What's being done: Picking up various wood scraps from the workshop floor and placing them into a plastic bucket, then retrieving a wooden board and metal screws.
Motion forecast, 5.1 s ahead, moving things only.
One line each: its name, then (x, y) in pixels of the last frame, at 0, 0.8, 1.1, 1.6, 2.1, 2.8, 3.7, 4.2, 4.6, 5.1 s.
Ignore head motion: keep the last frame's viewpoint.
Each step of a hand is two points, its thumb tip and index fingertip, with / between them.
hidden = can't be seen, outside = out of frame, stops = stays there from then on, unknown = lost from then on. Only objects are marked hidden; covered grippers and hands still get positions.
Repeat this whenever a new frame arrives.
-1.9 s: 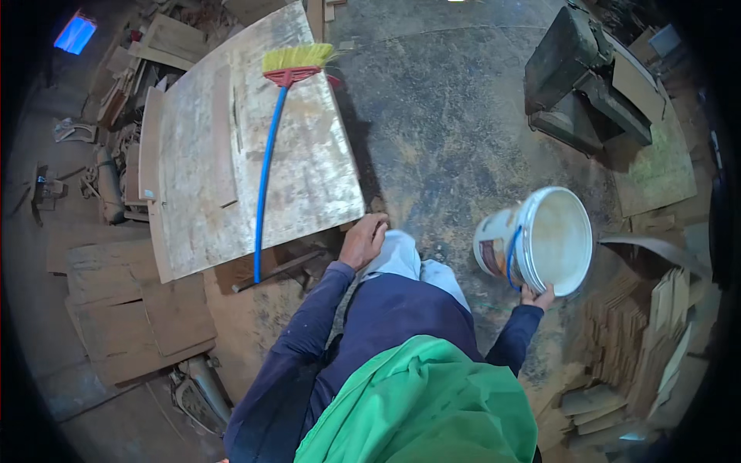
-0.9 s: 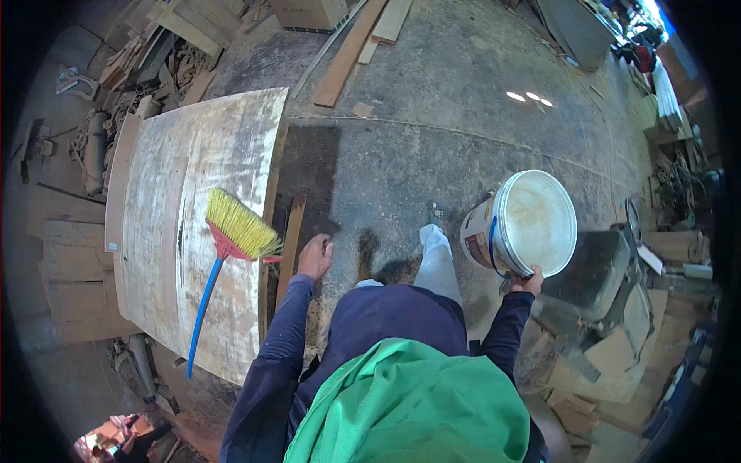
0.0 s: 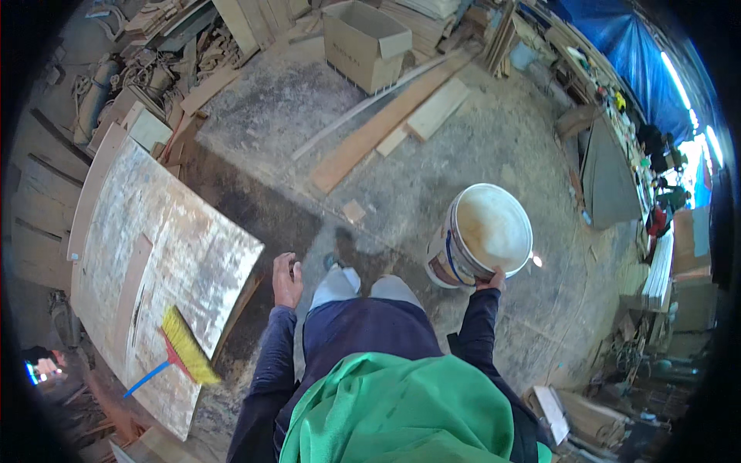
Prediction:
white plastic bucket: (480, 237) (381, 77) (333, 52) (284, 28) (247, 58) (241, 63) stops
left hand: (296, 265)/(292, 256) (267, 159)/(261, 157) (247, 134)/(243, 132) (195, 115)/(192, 116) (185, 115)/(182, 117) (194, 121)/(192, 124) (190, 113)/(189, 115) (191, 107)/(189, 108) (192, 118)/(193, 118) (174, 125)/(175, 128)
right hand: (495, 263)/(495, 259) (413, 99)/(415, 103) (368, 68)/(370, 69) (316, 31)/(322, 33) (280, 44)/(284, 48) (259, 71)/(263, 73) (251, 122)/(253, 121) (208, 95)/(212, 99) (243, 63)/(245, 64) (257, 54)/(259, 56)

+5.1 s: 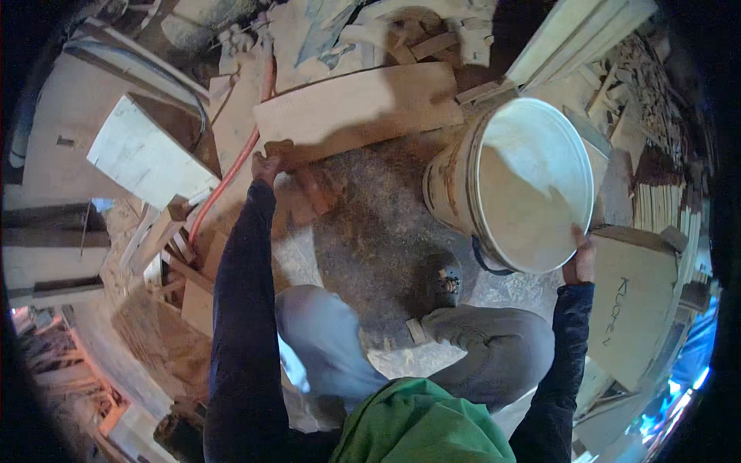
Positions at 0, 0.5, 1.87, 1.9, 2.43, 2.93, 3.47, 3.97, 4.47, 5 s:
white plastic bucket: (515, 185) (561, 214) (509, 211) (508, 208) (503, 214) (498, 214) (501, 207) (475, 193) (474, 198) (476, 201)
wide brown board: (359, 112) (375, 140) (422, 213) (426, 211) (415, 215) stops
thin brown wooden stick: hidden hidden (319, 157) (319, 157) (319, 157) (312, 165) (361, 220) (411, 225) stops
white-faced plywood panel: (150, 156) (150, 156) (150, 156) (150, 156) (150, 156) (150, 156) (150, 156) (150, 156) (186, 154) (187, 153)
left hand: (259, 150)/(260, 161) (315, 169)/(318, 163) (355, 216)/(363, 213) (365, 218)/(372, 215) (355, 196)/(344, 195) (334, 227)/(323, 227) (304, 284)/(304, 266) (379, 217)/(379, 208) (168, 129)/(149, 109) (158, 128)/(150, 104)
right hand: (579, 227)/(572, 218) (605, 234)/(609, 244) (519, 202)/(535, 195) (521, 203)/(536, 196) (512, 215)/(532, 198) (493, 210)/(512, 192) (491, 200)/(515, 186) (475, 192)/(497, 173) (507, 178)/(501, 175) (510, 180)/(502, 176)

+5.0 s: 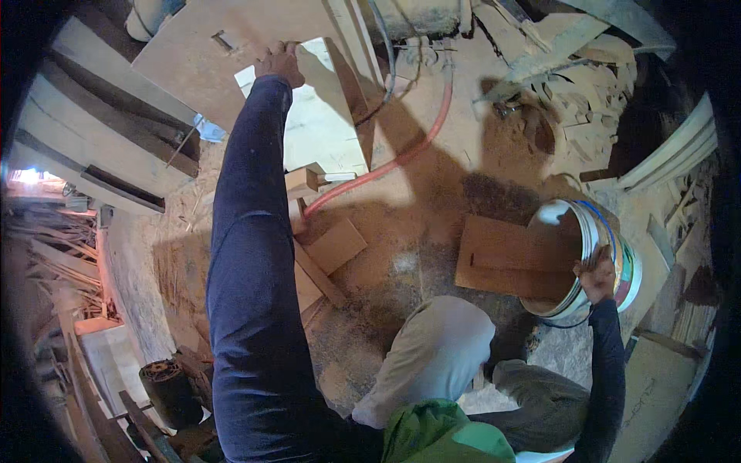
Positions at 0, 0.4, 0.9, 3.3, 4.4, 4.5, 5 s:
white plastic bucket: (581, 260) (581, 255) (585, 261) (573, 257) (565, 237) (570, 237) (572, 236)
white-faced plywood panel: (315, 113) (292, 124) (288, 99) (503, 264) stops
thick wooden block: (301, 182) (301, 182) (301, 182) (301, 182) (365, 262) (406, 263) (503, 237)
left hand: (292, 72)/(293, 43) (267, 87)/(271, 67) (191, 66)/(193, 62) (325, 229)/(321, 227) (333, 340)/(325, 318) (343, 333)/(337, 302) (472, 248)/(487, 217)
right hand: (605, 250)/(602, 245) (603, 242)/(597, 243) (578, 255)/(586, 250) (599, 248)/(602, 240) (571, 226)/(579, 213) (578, 223)/(578, 213) (564, 232)/(583, 224)

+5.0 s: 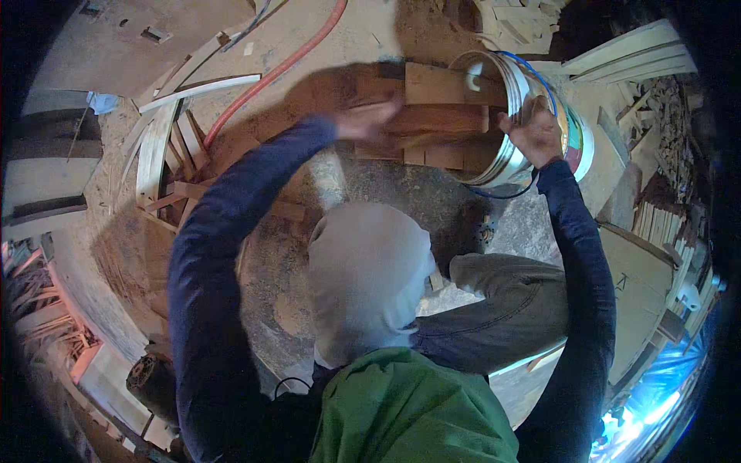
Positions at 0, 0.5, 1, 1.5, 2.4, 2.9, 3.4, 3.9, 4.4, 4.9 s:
white plastic bucket: (521, 122) (504, 127) (504, 127) (518, 127) (526, 122) (525, 121) (506, 114) (506, 126) stops
thick wooden block: (434, 119) (415, 94) stops
square plywood piece: (189, 216) (189, 216) (208, 231) (181, 226) (461, 114) (480, 112) (468, 88) stops
narrow brown wooden slat: (272, 207) (272, 207) (272, 207) (272, 207) (272, 207) (272, 207) (272, 207) (272, 207) (272, 207) (243, 199)
left hand: (399, 139)/(412, 104) (300, 172)/(290, 164) (218, 263)/(218, 264) (185, 283)/(189, 279) (422, 144)/(425, 140) (455, 140)/(458, 131) (445, 96)/(451, 98) (236, 240)/(232, 240) (302, 230)/(302, 231) (220, 224)/(201, 221)
right hand: (511, 116)/(533, 109) (551, 104)/(547, 102) (545, 103)/(546, 105) (529, 112)/(533, 104) (511, 110)/(534, 104) (511, 112)/(535, 104) (496, 103)/(513, 89) (534, 110)/(543, 106) (551, 102)/(546, 102) (546, 108)/(546, 105)

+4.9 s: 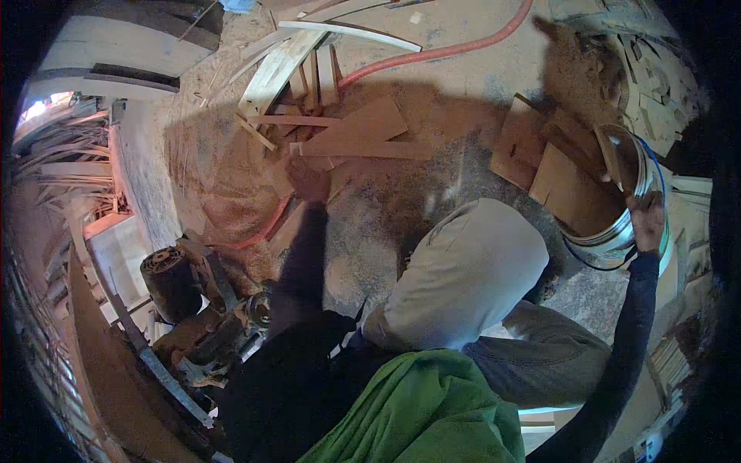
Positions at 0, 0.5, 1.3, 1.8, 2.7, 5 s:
white plastic bucket: (614, 199) (613, 202) (612, 200) (623, 202) (630, 209) (625, 202)
long flat brown plank: (347, 132) (340, 137) (333, 142) (435, 131) (546, 165) (547, 167)
narrow brown wooden slat: (361, 149) (345, 151) (342, 150) (441, 129) (548, 176) (572, 162)
long dusty wooden slat: (289, 226) (289, 226) (289, 226) (289, 226) (289, 226) (435, 112)
left hand: (318, 162)/(300, 150) (291, 178)/(286, 166) (274, 191)/(278, 184) (311, 152)/(319, 140) (498, 125)/(487, 119) (385, 154)/(374, 134)
right hand: (649, 200)/(650, 197) (645, 202)/(643, 193) (654, 202)/(652, 195) (637, 190)/(639, 187) (627, 189)/(639, 189) (643, 190)/(641, 188)

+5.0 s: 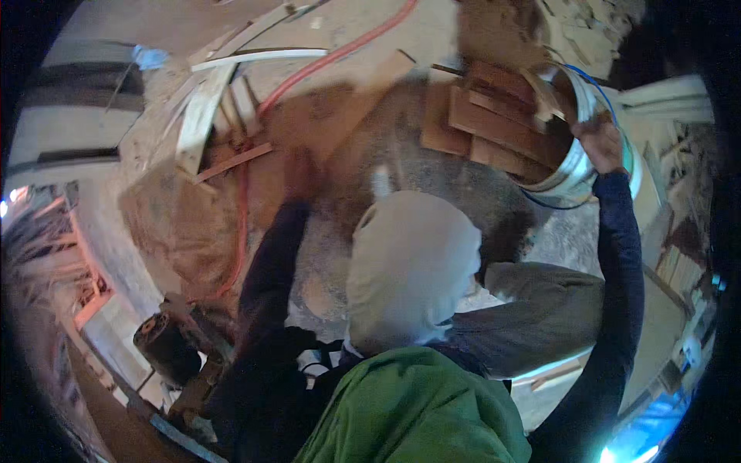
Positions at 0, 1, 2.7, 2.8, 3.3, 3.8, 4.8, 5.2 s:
white plastic bucket: (575, 137) (590, 146) (535, 104) (546, 117) (550, 112) (542, 125) (554, 123) (529, 68)
long dusty wooden slat: (359, 110) (535, 103) hidden hidden hidden hidden hidden hidden
thin white wooden strip: (259, 56) (259, 56) (258, 63) (268, 65) (342, 79) (444, 109) stops
pale pine board: (203, 118) (203, 118) (203, 118) (203, 118) (203, 118) (203, 118) (235, 60) (335, 23)
left hand: (323, 165)/(308, 149) (515, 121)/(526, 91) (245, 68)/(244, 54) (245, 74)/(244, 64) (331, 92)/(340, 86) (245, 110)/(236, 95) (189, 128)/(190, 123) (266, 85)/(264, 69)
right hand: (591, 120)/(588, 118) (563, 127)/(589, 124) (582, 115)/(585, 100) (575, 120)/(582, 110) (570, 122)/(578, 112) (592, 124)/(587, 112) (593, 119)/(585, 106) (481, 42)/(479, 40)

